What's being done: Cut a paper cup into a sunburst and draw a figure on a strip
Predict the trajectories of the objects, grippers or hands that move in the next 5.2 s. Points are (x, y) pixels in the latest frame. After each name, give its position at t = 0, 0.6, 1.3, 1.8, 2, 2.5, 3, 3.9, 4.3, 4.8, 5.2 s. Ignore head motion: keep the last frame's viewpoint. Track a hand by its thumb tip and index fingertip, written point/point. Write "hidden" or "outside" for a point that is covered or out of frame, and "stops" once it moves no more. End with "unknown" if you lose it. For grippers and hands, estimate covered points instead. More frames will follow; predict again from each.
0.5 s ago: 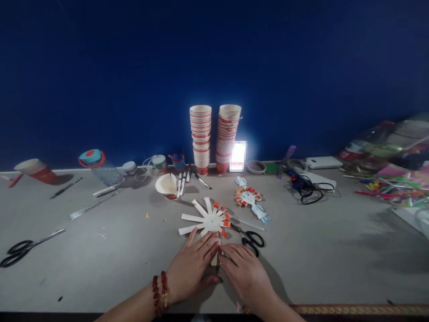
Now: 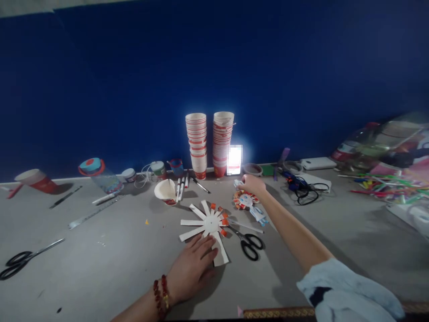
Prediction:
small blue and white paper body cutout: (239, 184) (217, 248) (218, 249) (216, 247) (216, 247) (216, 247) (215, 246) (214, 244) (206, 237) (176, 247) (175, 246)
left hand: (213, 270)/(220, 251) (209, 263)/(217, 256) (209, 260)/(219, 251) (208, 261)/(217, 252) (207, 261)/(217, 251) (208, 261)/(218, 251) (205, 253)/(215, 245) (208, 242)/(211, 234) (199, 230)/(201, 226) (171, 239)/(173, 234) (216, 279)/(221, 248)
right hand: (238, 185)/(241, 182) (221, 247)/(219, 239) (225, 249)/(218, 240) (228, 256)/(221, 260) (228, 258)/(221, 260) (226, 257)/(222, 261) (225, 258)/(221, 259) (224, 260)/(221, 263) (227, 255)/(223, 259) (227, 254)/(221, 252) (225, 258)/(218, 256)

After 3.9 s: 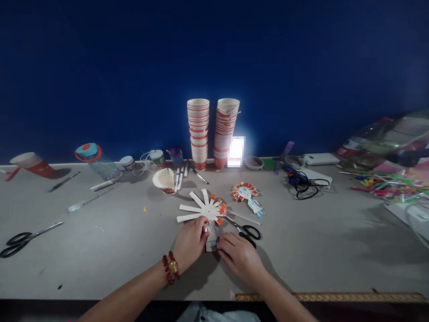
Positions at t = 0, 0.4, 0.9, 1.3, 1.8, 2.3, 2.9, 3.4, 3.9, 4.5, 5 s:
small blue and white paper body cutout: (212, 234) (204, 227) (174, 235) stops
white marker with red end: (186, 171) (186, 171) (186, 171) (186, 171) (186, 171) (186, 171) (186, 171) (186, 171) (189, 169) (214, 240) (250, 287)
left hand: (206, 231)/(209, 225) (198, 220)/(200, 217) (170, 228)/(171, 223) (212, 267)/(218, 238) (210, 277)/(219, 239) (211, 287)/(220, 242) (219, 293)/(219, 244) (188, 193)/(192, 188) (196, 175)/(192, 171) (210, 251)/(208, 246) (215, 273)/(215, 279)
right hand: (221, 249)/(218, 252) (224, 245)/(220, 248) (224, 244)/(218, 241) (222, 248)/(215, 245) (224, 253)/(215, 244) (224, 253)/(216, 247) (226, 252)/(217, 247) (228, 248)/(219, 246) (227, 247)/(220, 247) (229, 248)/(218, 234) (225, 278)/(216, 286)

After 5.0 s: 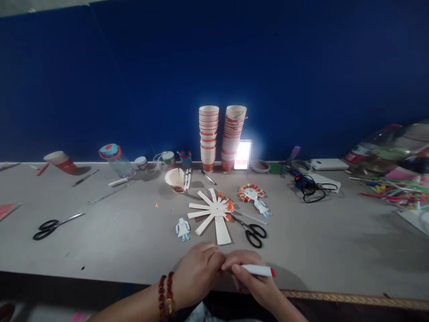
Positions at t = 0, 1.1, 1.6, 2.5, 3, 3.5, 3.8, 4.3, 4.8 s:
white marker with red end: (255, 270) (258, 252) (262, 222) (247, 231) (252, 232) (239, 224) (243, 223) (238, 238) (239, 237)
left hand: (223, 263)/(223, 268) (235, 264)/(218, 289) (191, 200)/(186, 204) (201, 230)/(208, 225) (220, 269)/(223, 237) (231, 277)/(228, 238) (233, 281)/(227, 240) (189, 224)/(184, 217) (183, 219)/(180, 220)
right hand: (232, 264)/(224, 273) (244, 238)/(242, 259) (250, 214)/(246, 222) (234, 227)/(230, 227) (240, 229)/(233, 227) (227, 223)/(227, 224) (233, 222)/(233, 225) (228, 231)/(222, 228) (231, 230)/(224, 229)

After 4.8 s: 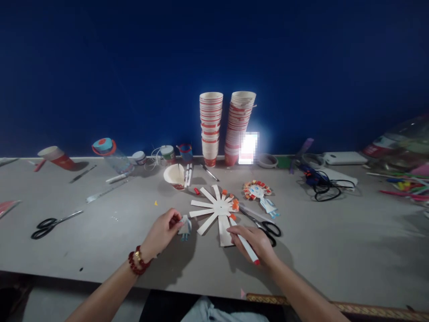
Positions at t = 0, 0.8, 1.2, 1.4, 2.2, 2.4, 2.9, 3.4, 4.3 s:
small blue and white paper body cutout: (185, 227) (225, 229) stops
left hand: (184, 220)/(181, 221) (218, 222)/(221, 219) (218, 223)/(222, 219) (218, 224)/(222, 220) (218, 222)/(222, 215) stops
right hand: (236, 233)/(228, 232) (236, 232)/(232, 233) (236, 232)/(231, 233) (236, 232)/(231, 233) (236, 234)/(229, 234) (236, 234)/(229, 234) (235, 234)/(229, 233) (235, 234)/(229, 233) (235, 237)/(231, 240)

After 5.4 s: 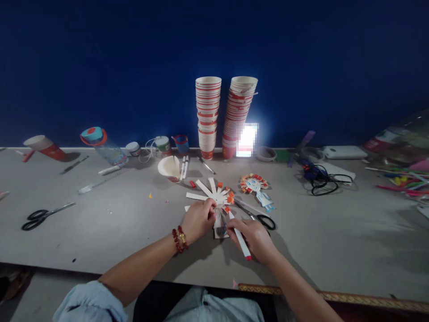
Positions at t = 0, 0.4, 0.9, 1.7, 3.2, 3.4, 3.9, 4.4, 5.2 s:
small blue and white paper body cutout: (220, 224) (220, 223) (212, 221) (175, 218) stops
white marker with red end: (241, 237) (240, 238) (250, 238) (250, 221) (235, 217) stops
left hand: (211, 214)/(216, 209) (211, 214)/(216, 209) (207, 210)/(209, 204) (218, 247)/(221, 228) stops
right hand: (230, 229)/(228, 231) (230, 229)/(228, 231) (235, 226)/(227, 225) (233, 214)/(234, 216) (223, 211)/(222, 214) (223, 212)/(222, 214) (223, 213)/(222, 216) stops

